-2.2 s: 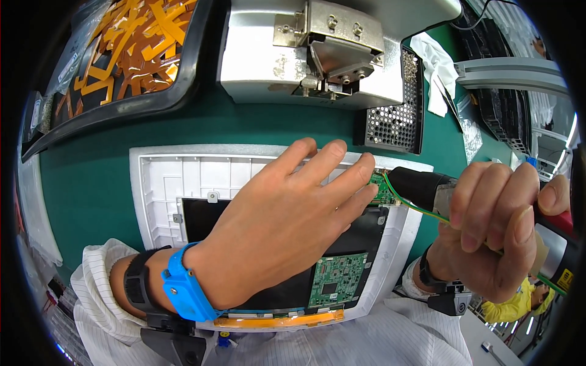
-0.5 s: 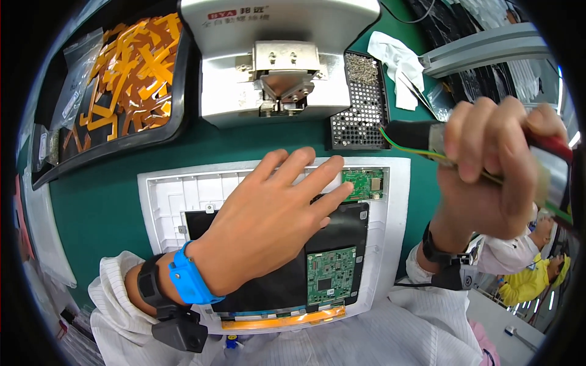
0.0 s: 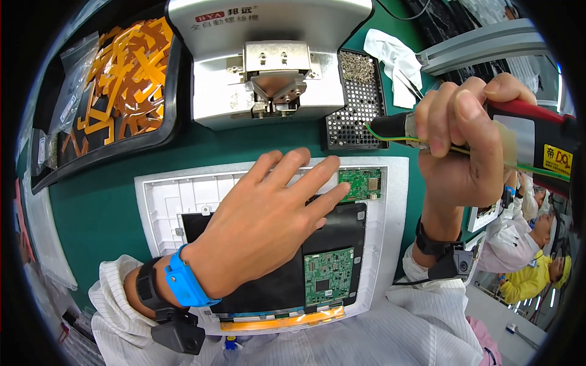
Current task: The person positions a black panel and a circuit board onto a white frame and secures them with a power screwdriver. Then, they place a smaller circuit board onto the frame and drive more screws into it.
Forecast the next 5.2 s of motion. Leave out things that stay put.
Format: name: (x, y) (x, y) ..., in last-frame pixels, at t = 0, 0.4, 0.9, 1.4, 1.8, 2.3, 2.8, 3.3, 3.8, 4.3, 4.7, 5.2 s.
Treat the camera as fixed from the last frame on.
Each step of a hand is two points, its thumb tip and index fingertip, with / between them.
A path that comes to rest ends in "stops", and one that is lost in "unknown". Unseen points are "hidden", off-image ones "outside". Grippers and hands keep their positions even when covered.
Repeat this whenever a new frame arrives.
red and black power screwdriver: (485, 137) (481, 133) (499, 178) (494, 196) (489, 192) (482, 185) (486, 188) (501, 146) (486, 132) (483, 125) (496, 185) (488, 228)
right hand: (473, 103)/(487, 83) (466, 94)/(485, 86) (524, 173)/(540, 149) (498, 184)/(515, 157) (489, 179)/(506, 155) (485, 173)/(500, 154) (482, 172)/(499, 151) (498, 123)/(514, 102) (474, 101)/(491, 88) (469, 93)/(486, 89) (525, 185)/(538, 167) (488, 223)/(509, 200)

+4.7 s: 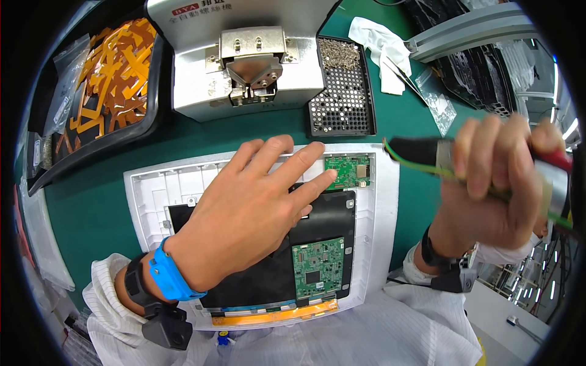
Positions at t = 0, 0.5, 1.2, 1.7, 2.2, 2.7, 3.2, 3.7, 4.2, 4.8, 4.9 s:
red and black power screwdriver: (493, 165) (485, 212) (481, 209) (477, 206) (472, 200) (494, 204) (477, 127) (457, 110) (447, 96) (444, 81) (445, 82)
right hand: (524, 164)/(537, 143) (486, 207)/(508, 181) unknown

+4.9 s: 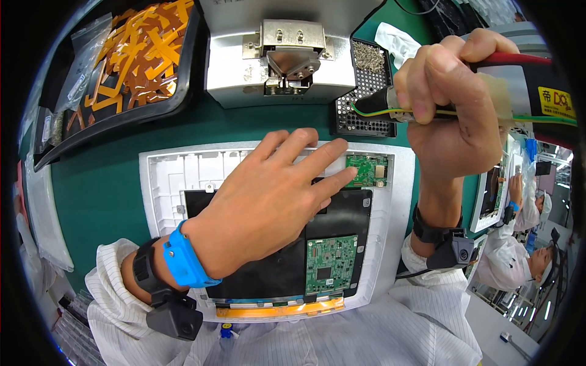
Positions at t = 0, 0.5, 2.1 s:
red and black power screwdriver: (467, 95) (482, 228) (467, 212)
right hand: (452, 67)/(463, 51) (499, 239)/(530, 208) (456, 193)/(486, 162)

